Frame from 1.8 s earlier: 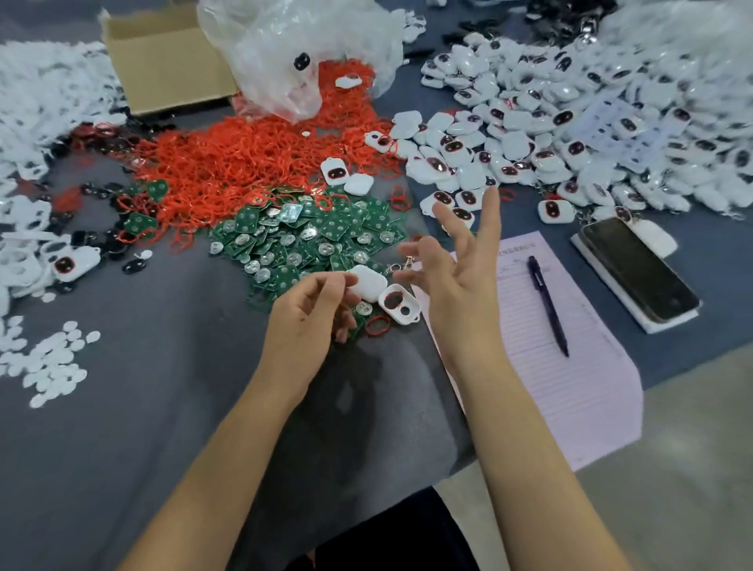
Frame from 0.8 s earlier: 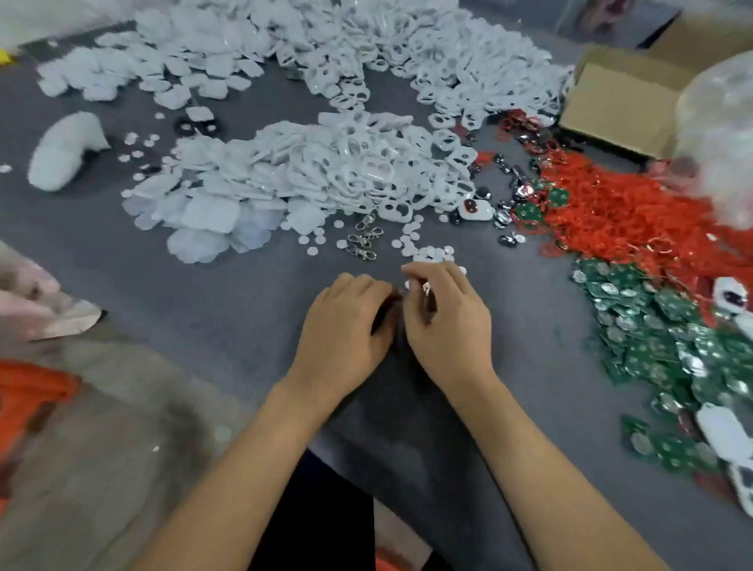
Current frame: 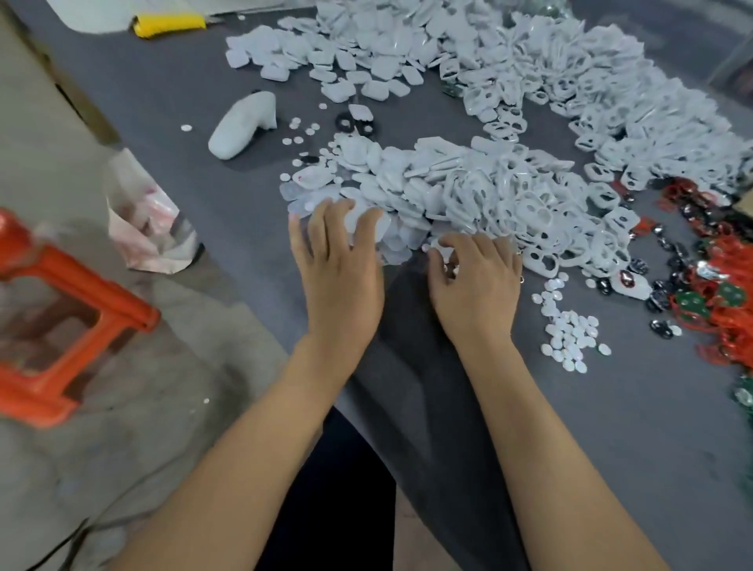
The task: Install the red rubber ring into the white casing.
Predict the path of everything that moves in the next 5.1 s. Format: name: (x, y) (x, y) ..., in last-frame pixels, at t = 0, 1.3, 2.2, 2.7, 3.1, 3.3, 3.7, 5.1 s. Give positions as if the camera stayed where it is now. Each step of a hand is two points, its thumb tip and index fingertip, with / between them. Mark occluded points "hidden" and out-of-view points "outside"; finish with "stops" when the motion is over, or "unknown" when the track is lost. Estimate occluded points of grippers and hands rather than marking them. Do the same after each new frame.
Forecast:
white rectangular back casing: hidden (394, 255) (394, 271) (398, 278) (395, 273) (407, 286) (499, 344) (637, 482)
white rectangular back casing: hidden hidden hidden (448, 243) (506, 249) (503, 250) (566, 296) outside
transparent plastic insert: hidden hidden (418, 256) (427, 266) (415, 266) hidden hidden (684, 524)
left hand: (366, 252)/(367, 215) (400, 252)/(389, 241) (419, 268)/(412, 249) (419, 267)/(411, 297) (417, 266)/(411, 272) (435, 282)/(408, 290) (521, 342)/(501, 339) (645, 532)/(680, 507)
right hand: (439, 250)/(447, 244) (431, 253)/(430, 250) (442, 258)/(433, 261) (453, 260)/(455, 234) (498, 241)/(492, 241) (522, 247)/(515, 253) (555, 303)/(570, 296) (686, 570)/(731, 568)

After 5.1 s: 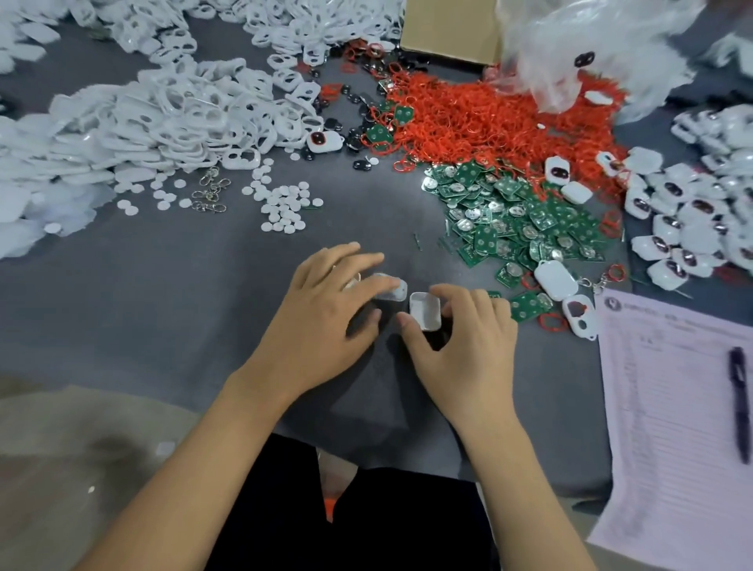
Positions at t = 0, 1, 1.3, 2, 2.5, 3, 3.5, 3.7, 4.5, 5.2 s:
white rectangular back casing: (352, 281) (340, 281) (340, 279) (341, 313) stops
white rectangular back casing: (425, 311) (418, 324) stops
transparent plastic insert: (391, 288) (382, 305) stops
green circuit board: (499, 300) (495, 304) (454, 312) (439, 317) stops
black oval component: (362, 165) (362, 165) (362, 165) (362, 165) (363, 160) hidden hidden hidden hidden (341, 242)
red rubber ring: hidden hidden hidden (402, 162) (402, 162) (402, 162) (400, 159) (399, 161) (403, 153) (406, 235)
left hand: (373, 312)/(390, 280) (449, 304)/(452, 298) (353, 266)/(359, 260) (358, 268)/(358, 258) (366, 155)/(367, 140) (371, 158)/(372, 147) (348, 127)/(352, 142) (366, 127)/(363, 137) (375, 143)/(366, 141) (356, 241)/(358, 242)
right hand: (404, 317)/(434, 297) (490, 312)/(510, 296) (455, 321)/(467, 307) (435, 266)/(431, 274) (414, 160)/(418, 189) (425, 145)/(419, 167) (405, 165)/(399, 158) (404, 163)/(400, 155) (414, 149)/(415, 155) (404, 238)/(414, 235)

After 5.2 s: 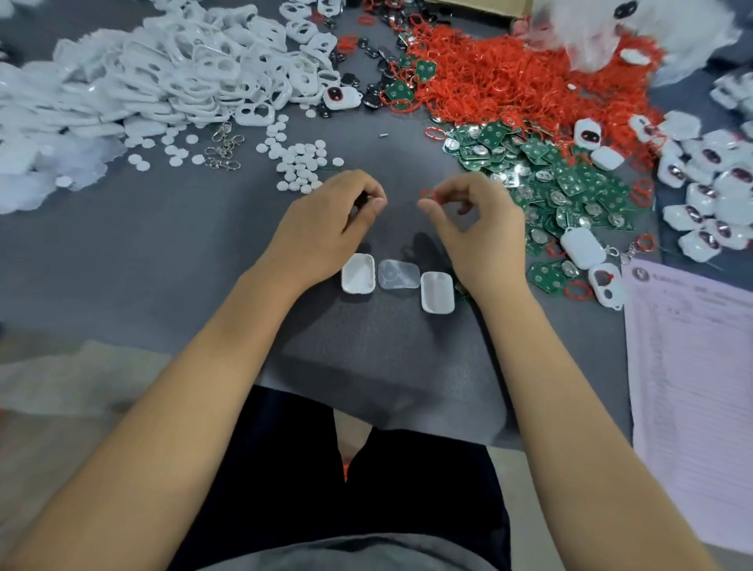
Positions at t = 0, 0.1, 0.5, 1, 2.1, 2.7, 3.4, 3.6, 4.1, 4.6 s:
transparent plastic insert: (399, 274) (399, 274) (399, 274) (399, 274) (407, 277) (414, 251) (412, 229) (363, 199) (327, 233) (327, 233)
black oval component: (360, 202) (357, 211) (374, 229) (395, 251) stops
small white round button: hidden hidden (376, 224) (377, 209) stops
red rubber ring: (429, 194) (437, 204) (427, 248) stops
left hand: (376, 201)/(378, 202) (374, 211)/(379, 212) (370, 225)/(386, 224) (369, 210)/(376, 207) (411, 284)/(401, 269) (414, 237)/(420, 255) (394, 228)/(401, 230) (349, 197)/(353, 201) (286, 240)/(312, 222) (328, 250)/(329, 228)
right hand: (427, 199)/(437, 196) (438, 210)/(442, 201) (431, 239)/(428, 235) (499, 220)/(485, 229) (476, 224)/(466, 229) (429, 242)/(421, 244) (453, 226)/(438, 225) (453, 226)/(437, 225) (448, 227)/(431, 230) (447, 230)/(432, 233)

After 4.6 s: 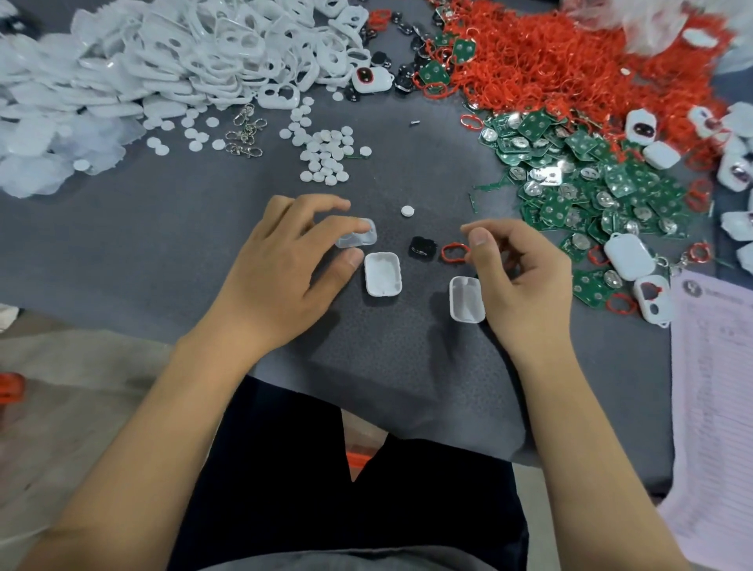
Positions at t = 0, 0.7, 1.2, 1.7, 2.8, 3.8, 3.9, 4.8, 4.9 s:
white rectangular back casing: (382, 274) (400, 247) (406, 282) hidden (403, 287) stops
white rectangular back casing: (467, 299) (467, 299) (467, 299) (493, 237) (301, 189) hidden hidden hidden hidden
red rubber ring: (455, 253) (457, 252) (454, 256) (549, 220) (451, 253) hidden hidden hidden hidden
left hand: (353, 250)/(354, 225) (406, 269)/(398, 234) (435, 271)/(429, 251) (480, 246)/(468, 254) (287, 196)/(314, 197) (124, 120)/(126, 109) (146, 119)/(150, 109) (163, 121)/(170, 119) (159, 101)/(164, 96)
right hand: (483, 233)/(465, 235) (448, 253)/(451, 252) (465, 244)/(465, 241) (570, 224)/(572, 212) (462, 212)/(456, 221) (140, 48)/(149, 39) (155, 48)/(161, 35) (160, 61)/(169, 57) (165, 65)/(175, 59)

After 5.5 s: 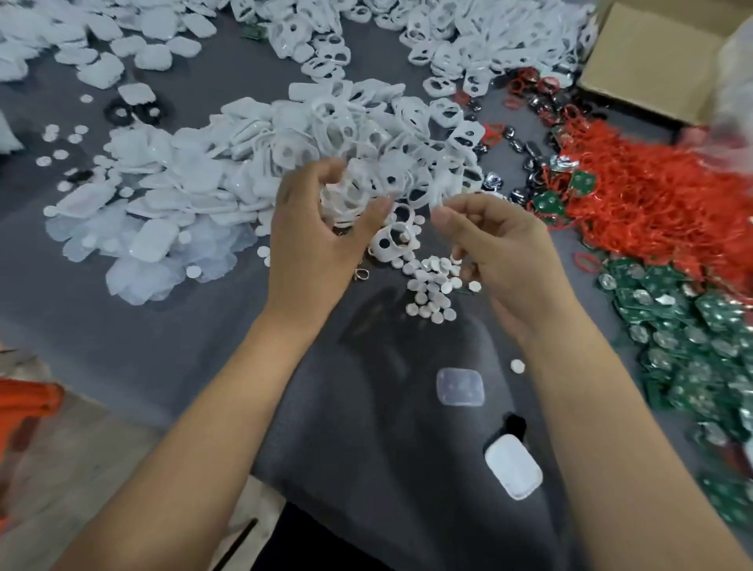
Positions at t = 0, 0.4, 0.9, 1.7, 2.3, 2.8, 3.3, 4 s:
red rubber ring: hidden hidden hidden (584, 393) (589, 332) (575, 342) (628, 328) (571, 340)
white front casing with two holes: (442, 191) (497, 350) (620, 422) (578, 332) (565, 325) (541, 323) (570, 359) (560, 345)
left hand: (379, 193)/(347, 175) (501, 375)/(517, 309) (626, 441)/(620, 371) (586, 344)/(593, 302) (583, 356)/(578, 340) (564, 338)/(559, 332) (568, 360)/(575, 324) (543, 345)/(557, 340)
right hand: (435, 211)/(441, 213) (515, 359)/(495, 360) (643, 431)/(622, 414) (585, 400)/(587, 405) (572, 355)/(588, 366) (573, 348)/(589, 326) (635, 351)/(648, 317) (582, 356)/(595, 325)

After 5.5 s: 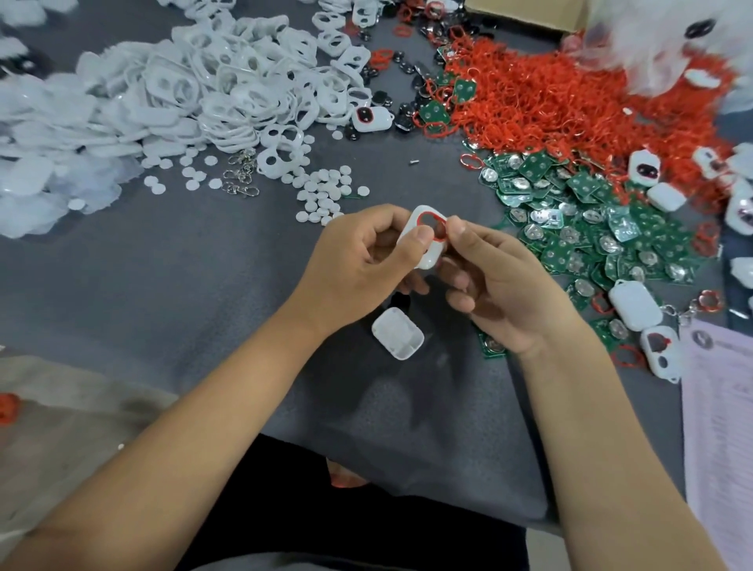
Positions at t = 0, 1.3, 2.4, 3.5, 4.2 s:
black oval component: (400, 301) (400, 301) (485, 198) hidden (412, 222)
red rubber ring: (433, 225) (382, 186) (371, 204) (365, 242) hidden
white front casing with two holes: (425, 235) (380, 192) (372, 211) (367, 246) (393, 238)
left hand: (417, 228)/(418, 243) (373, 191)/(376, 180) (384, 216)/(375, 174) (407, 245)/(373, 232) (404, 224)/(413, 196)
right hand: (451, 227)/(425, 235) (480, 222)/(465, 223) (490, 201)/(494, 208) (447, 222)/(441, 200) (420, 228)/(433, 228)

